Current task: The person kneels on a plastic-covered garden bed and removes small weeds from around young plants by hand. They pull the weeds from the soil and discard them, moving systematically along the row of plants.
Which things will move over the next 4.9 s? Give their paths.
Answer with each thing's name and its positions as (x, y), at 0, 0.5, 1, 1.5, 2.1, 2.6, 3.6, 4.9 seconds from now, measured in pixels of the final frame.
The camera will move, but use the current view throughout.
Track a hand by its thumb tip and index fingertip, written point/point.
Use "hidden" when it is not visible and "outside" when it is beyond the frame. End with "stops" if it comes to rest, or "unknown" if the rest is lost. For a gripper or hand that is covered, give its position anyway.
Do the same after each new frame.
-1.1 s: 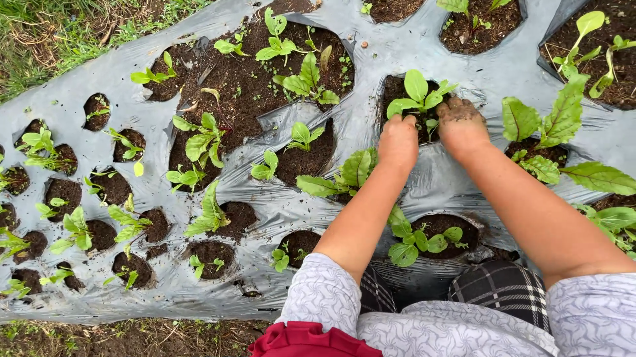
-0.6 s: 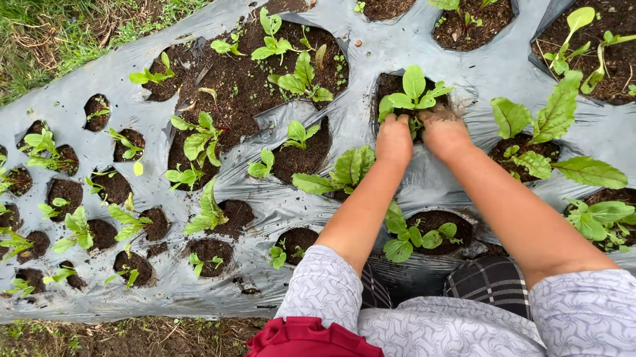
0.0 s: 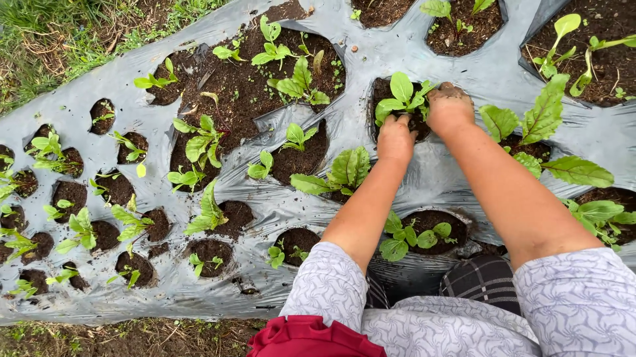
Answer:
bunch of small green weeds: (422, 107) (421, 124) (418, 126) (423, 107) (489, 193) outside hidden hidden
small green sprig: hidden hidden hidden hidden hidden hidden (373, 142) (389, 127)
left hand: (415, 131)/(406, 122) (408, 130)/(405, 122) (370, 136)/(374, 115) (384, 138)/(372, 105) (380, 160)/(391, 139) (376, 160)/(386, 137) (391, 159)/(391, 144) (390, 141)/(391, 126)
right hand: (431, 109)/(432, 99) (429, 126)/(428, 121) (431, 119)/(429, 118) (423, 120)/(433, 114) (484, 199)/(491, 169) (559, 287)/(553, 275) (387, 112)/(377, 106) (416, 106)/(438, 121)

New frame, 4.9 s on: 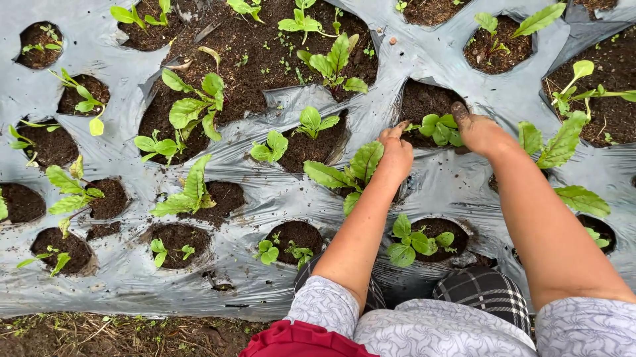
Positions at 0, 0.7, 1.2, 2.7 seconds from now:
left hand: (405, 141)/(406, 126) (400, 144)/(402, 133) (402, 142)/(401, 134) (420, 229)/(424, 216)
right hand: (454, 110)/(463, 130) (424, 123)/(420, 123) (424, 106)/(415, 100) (442, 237)/(445, 205)

